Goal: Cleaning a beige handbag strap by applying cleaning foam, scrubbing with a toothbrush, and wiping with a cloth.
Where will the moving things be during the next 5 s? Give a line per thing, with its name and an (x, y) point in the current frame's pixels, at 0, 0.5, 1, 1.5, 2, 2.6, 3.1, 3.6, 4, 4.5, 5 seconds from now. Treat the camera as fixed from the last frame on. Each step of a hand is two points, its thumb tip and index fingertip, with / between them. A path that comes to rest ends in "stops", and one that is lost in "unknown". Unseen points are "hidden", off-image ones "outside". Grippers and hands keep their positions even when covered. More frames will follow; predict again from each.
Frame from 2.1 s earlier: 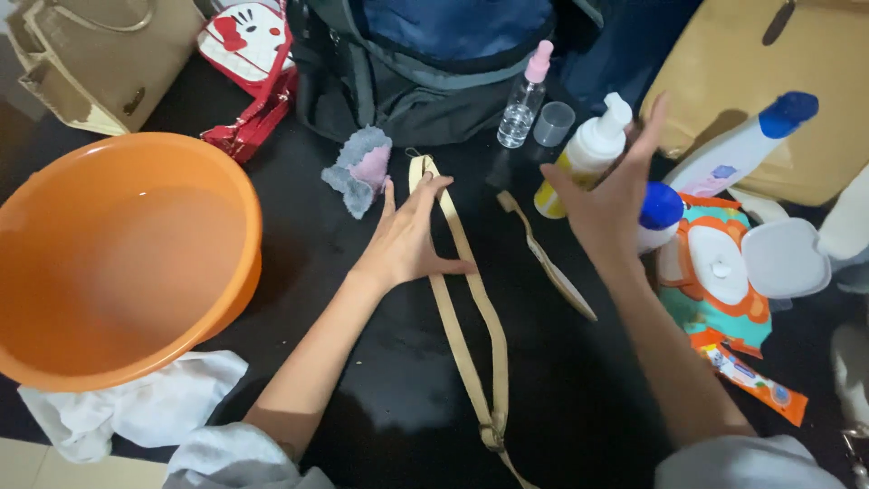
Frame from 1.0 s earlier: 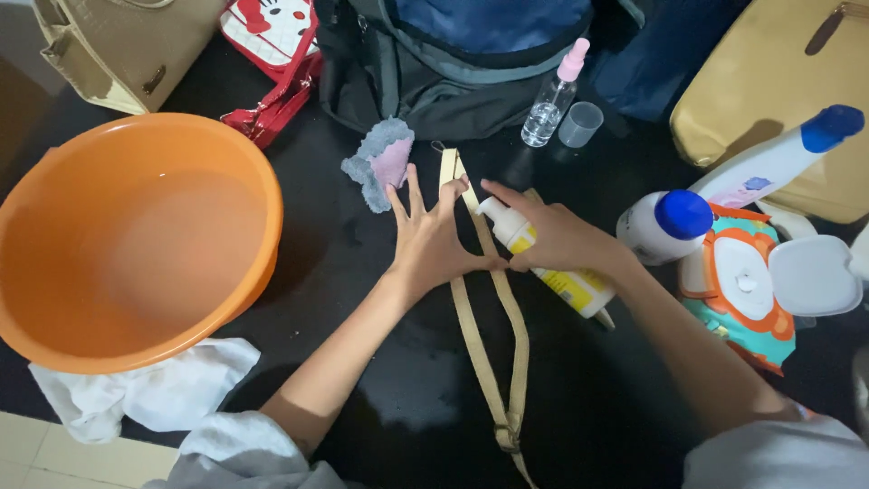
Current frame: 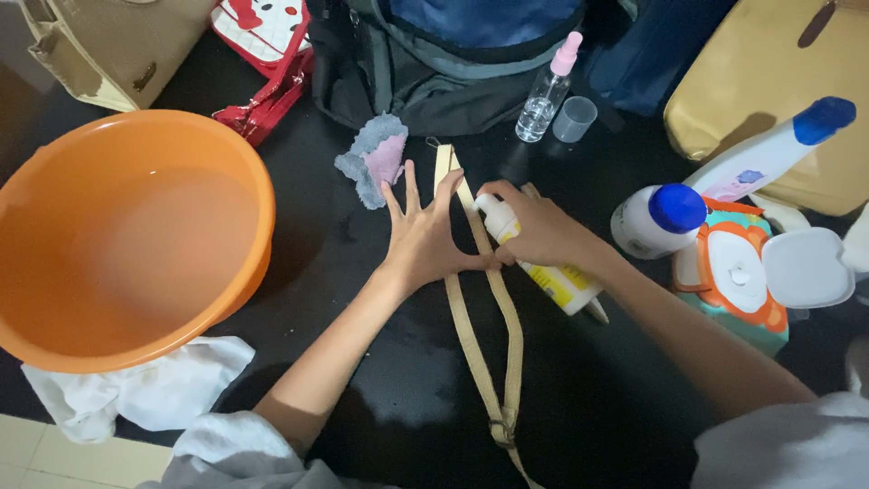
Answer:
white and yellow foam pump bottle: (540, 255) (540, 256) (550, 278) (551, 283) (607, 155) stops
beige toothbrush: (593, 307) (593, 307) (593, 307) (593, 307) (593, 307) (593, 307) (541, 258) (531, 257) (514, 228) (530, 263) (545, 284)
right hand: (508, 264)/(488, 189) (509, 264)/(485, 193) (517, 286)/(491, 217) (519, 290)/(491, 220) (578, 141)/(666, 63) (545, 279)/(582, 238) (551, 276)/(537, 247) (550, 270)/(528, 247) (531, 242)/(511, 219) (547, 274)/(530, 253) (555, 296)/(539, 282)

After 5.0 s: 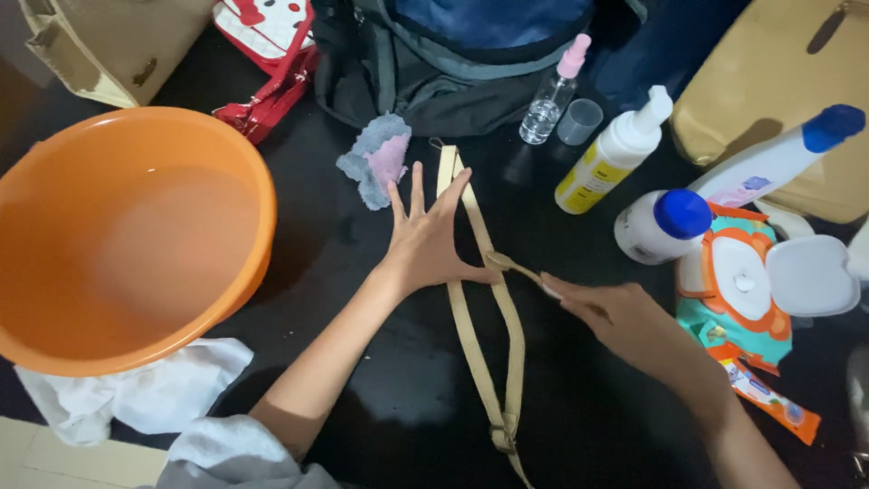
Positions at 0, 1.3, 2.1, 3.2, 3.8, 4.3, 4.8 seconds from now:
beige toothbrush: (549, 288) (541, 288) (552, 290) (532, 250) (549, 286) (555, 311) (575, 329)
right hand: (558, 300)/(541, 286) (562, 301)/(541, 276) (572, 307)/(552, 280) (548, 261)/(528, 241) (573, 297)/(547, 277) (576, 328)/(548, 299) (606, 350)/(578, 314)

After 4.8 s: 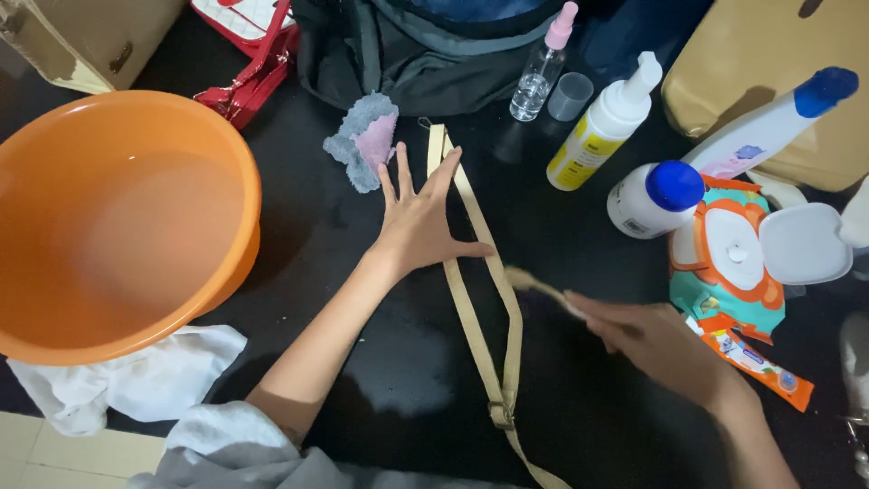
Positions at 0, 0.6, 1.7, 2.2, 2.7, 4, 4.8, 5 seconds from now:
beige toothbrush: (570, 306) (524, 203) (532, 231) (527, 229) (545, 250) (570, 336) (535, 238) (549, 261)
left hand: (498, 250)/(459, 145) (499, 258)/(460, 136) (499, 257)/(460, 139) (495, 257)/(461, 142) (497, 262)/(461, 146) (502, 254)/(460, 147) (481, 207)/(447, 141) (493, 242)/(449, 144)
right hand: (601, 326)/(572, 291) (549, 225)/(523, 202) (559, 248)/(532, 231) (546, 241)/(523, 228) (574, 271)/(550, 256) (604, 361)/(566, 328) (557, 256)/(529, 239) (571, 272)/(544, 255)

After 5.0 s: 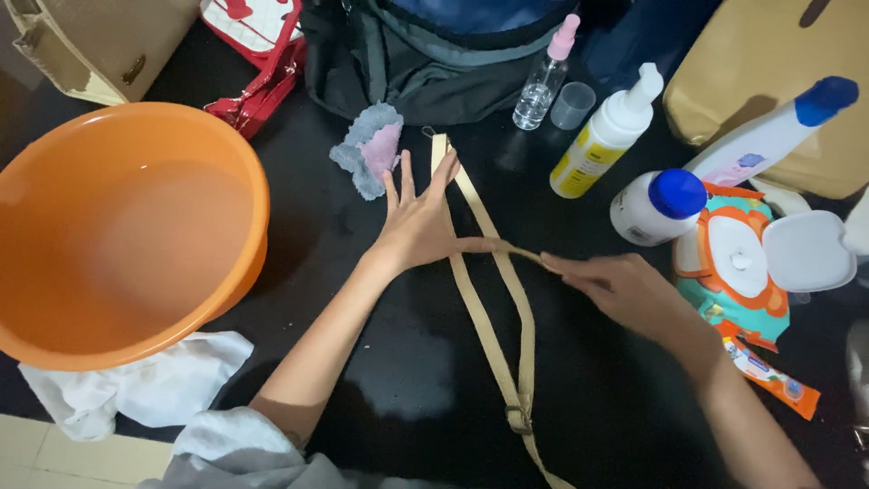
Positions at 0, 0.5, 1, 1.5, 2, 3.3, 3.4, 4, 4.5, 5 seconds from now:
beige handbag strap: (527, 318) (527, 316) (527, 319) (529, 319) (517, 312) (512, 318) (516, 314) (513, 316) (514, 320) (482, 343)
beige toothbrush: (553, 266) (529, 224) (520, 200) (572, 310) (601, 249) (621, 259) stops
small grey and pink cloth: (368, 149) (368, 149) (368, 149) (368, 149) (368, 149) (458, 152) (435, 185) (433, 177) (450, 194) (506, 289)
left hand: (497, 248)/(453, 151) (498, 257)/(455, 149) (494, 268)/(458, 152) (495, 265)/(458, 151) (490, 223)/(453, 138) (424, 196)/(424, 199) (409, 197)/(418, 193) (409, 195)/(417, 192) (404, 190)/(415, 185) (400, 186)/(421, 179)
right hand: (575, 277)/(548, 260) (551, 242)/(524, 220) (537, 213)/(511, 198) (597, 325)/(562, 304) (596, 296)/(580, 255) (455, 172)/(467, 115) (443, 211)/(440, 150) (444, 184)/(435, 165) (427, 220)/(424, 210) (497, 309)/(488, 298)

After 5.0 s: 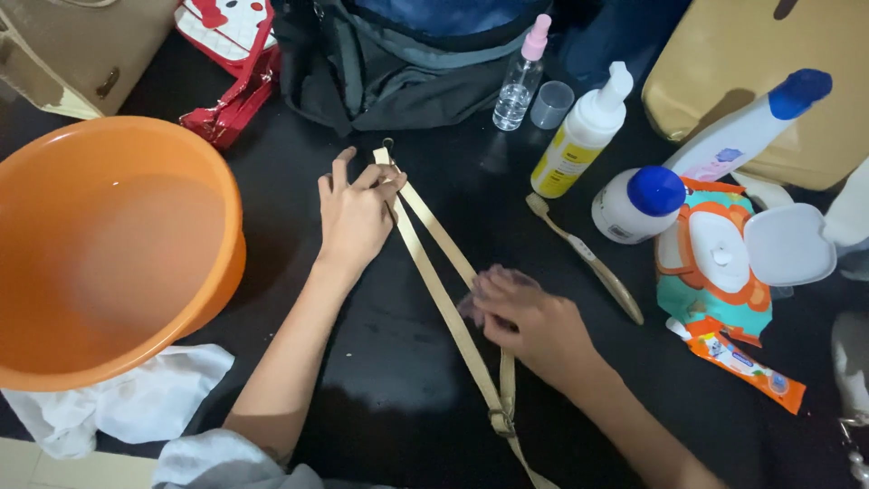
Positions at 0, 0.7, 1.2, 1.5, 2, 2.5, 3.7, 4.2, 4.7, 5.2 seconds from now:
beige handbag strap: (468, 346) (505, 324) (502, 323) (503, 325) (506, 335) (503, 327) (442, 327) (431, 331) (459, 325) (522, 276)
small grey and pink cloth: (489, 292) (477, 165) (409, 194) (437, 229) (486, 304) (514, 218) (497, 196) stops
left hand: (382, 192)/(403, 184) (378, 198)/(394, 153) (369, 200)/(384, 162) (370, 200)/(388, 165) (368, 200)/(388, 166) (367, 190)/(388, 162) (338, 172)/(352, 168) (281, 137)/(324, 157) (263, 142)/(292, 183) (319, 140)/(297, 105)
right hand: (480, 313)/(472, 302) (498, 135)/(486, 154) (414, 195)/(412, 198) (444, 233)/(447, 235) (490, 316)/(496, 320) (532, 241)/(516, 198) (488, 360)/(456, 335) (443, 410)/(449, 350) (491, 391)/(503, 334) (568, 338)/(538, 332)

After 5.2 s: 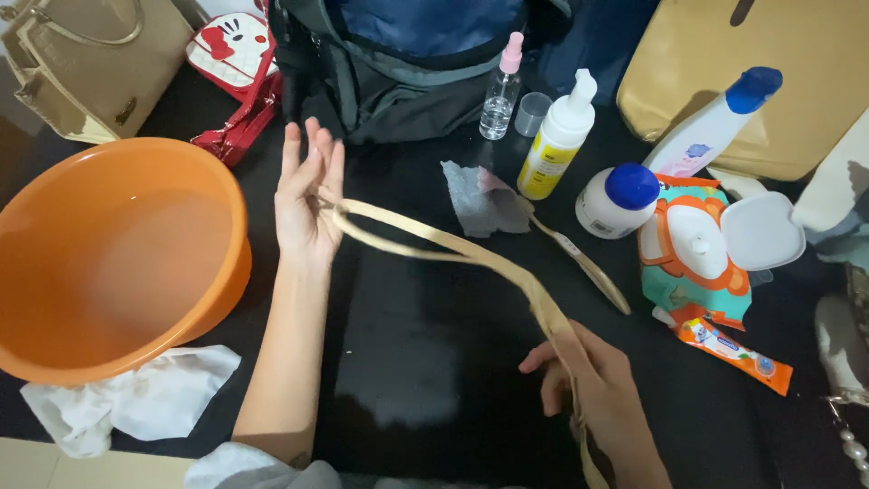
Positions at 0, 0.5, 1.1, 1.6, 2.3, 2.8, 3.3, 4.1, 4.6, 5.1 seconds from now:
beige handbag strap: (509, 272) (507, 300) (503, 301) (488, 281) (447, 246) (482, 245) (505, 290) (497, 287) (498, 289) (476, 268)
left hand: (317, 154)/(296, 124) (260, 139)/(273, 143) (281, 117)/(289, 108) (466, 249)/(492, 223) (408, 158)/(399, 158) (409, 202)/(410, 208) (446, 273)/(441, 260) (439, 268)/(443, 256) (443, 259)/(447, 245) (400, 206)/(403, 194)
right hand: (556, 328)/(529, 326) (563, 326)/(528, 336) (525, 334)/(512, 314) (494, 301)/(502, 255) (496, 332)/(495, 300) (589, 300)/(564, 259) (611, 319)/(588, 291) (608, 357)/(619, 313) unknown

